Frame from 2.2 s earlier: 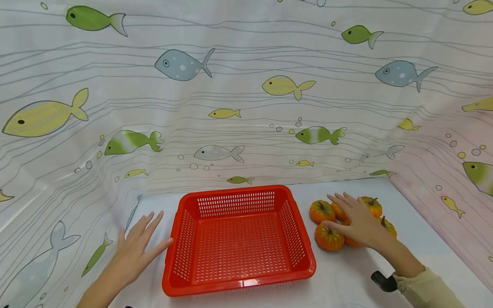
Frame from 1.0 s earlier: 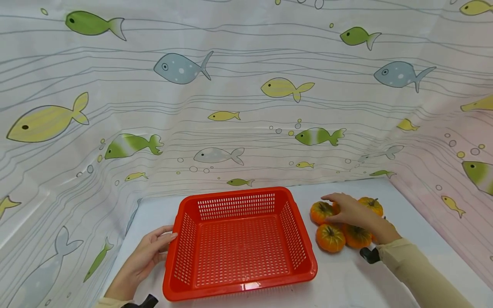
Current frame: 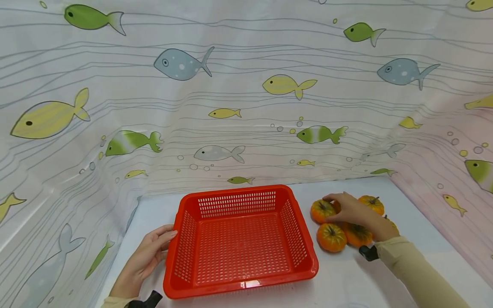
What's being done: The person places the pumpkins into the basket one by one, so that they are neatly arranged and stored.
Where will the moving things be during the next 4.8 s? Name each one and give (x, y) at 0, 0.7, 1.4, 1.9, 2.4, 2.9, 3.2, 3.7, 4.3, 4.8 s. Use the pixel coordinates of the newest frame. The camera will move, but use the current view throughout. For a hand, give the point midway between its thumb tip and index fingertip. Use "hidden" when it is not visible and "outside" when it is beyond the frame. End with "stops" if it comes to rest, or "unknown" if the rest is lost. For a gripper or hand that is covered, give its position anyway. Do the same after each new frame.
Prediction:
small orange pumpkin: (323, 211) (324, 203) (316, 198) (309, 195) (292, 194) (270, 196) (258, 199) (241, 205) (225, 215) (217, 224)
right hand: (319, 212) (320, 203) (314, 197) (305, 195) (289, 194) (267, 196) (254, 199) (236, 207) (221, 215) (211, 224)

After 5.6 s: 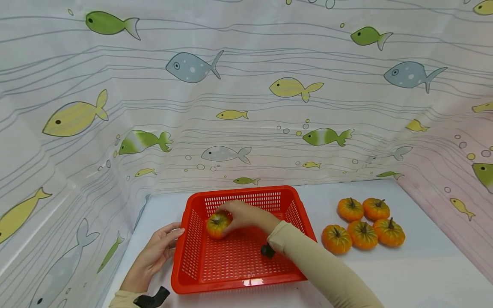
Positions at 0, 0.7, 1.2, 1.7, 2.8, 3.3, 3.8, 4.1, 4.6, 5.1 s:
right hand: (213, 226) (215, 224) (217, 220) (226, 213) (257, 199) (276, 198) (299, 201) (314, 202) (333, 201) (340, 201)

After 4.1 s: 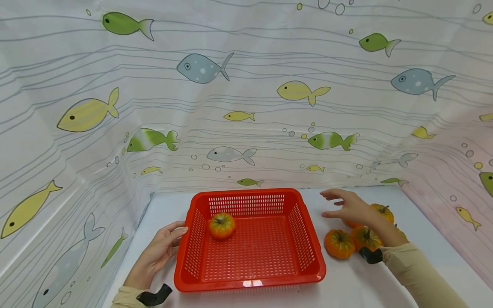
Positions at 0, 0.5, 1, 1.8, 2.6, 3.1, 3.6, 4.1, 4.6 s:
small orange pumpkin: (354, 216) (354, 216) (352, 212) (351, 212) (348, 206) (338, 202) (329, 199) (319, 198) (306, 198)
right hand: (317, 205) (337, 204) (344, 206) (344, 212) (341, 204) (332, 201) (323, 197) (312, 197) (299, 197)

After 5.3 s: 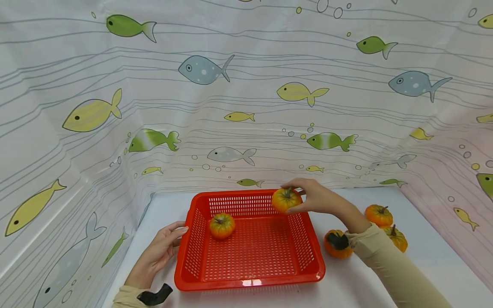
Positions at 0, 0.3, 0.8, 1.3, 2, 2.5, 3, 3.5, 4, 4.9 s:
small orange pumpkin: (287, 200) (277, 202) (262, 208) (254, 215) (249, 221) stops
right hand: (279, 201) (271, 202) (254, 210) (247, 217) (241, 222) (240, 225) (239, 225) (240, 222) (250, 213) (274, 204)

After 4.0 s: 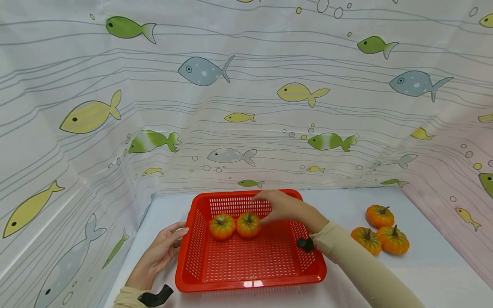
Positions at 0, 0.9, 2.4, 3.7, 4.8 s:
right hand: (250, 213) (275, 205) (358, 200) (377, 216) (378, 213)

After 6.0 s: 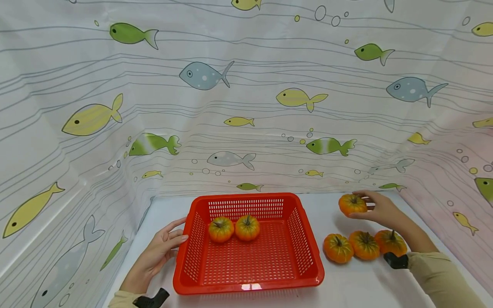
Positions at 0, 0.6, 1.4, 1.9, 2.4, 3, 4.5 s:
small orange pumpkin: (353, 205) (330, 204) (303, 204) (291, 206) (278, 210) (271, 216) (270, 225)
right hand: (347, 205) (324, 203) (298, 205) (284, 207) (272, 212) (265, 219) (265, 229)

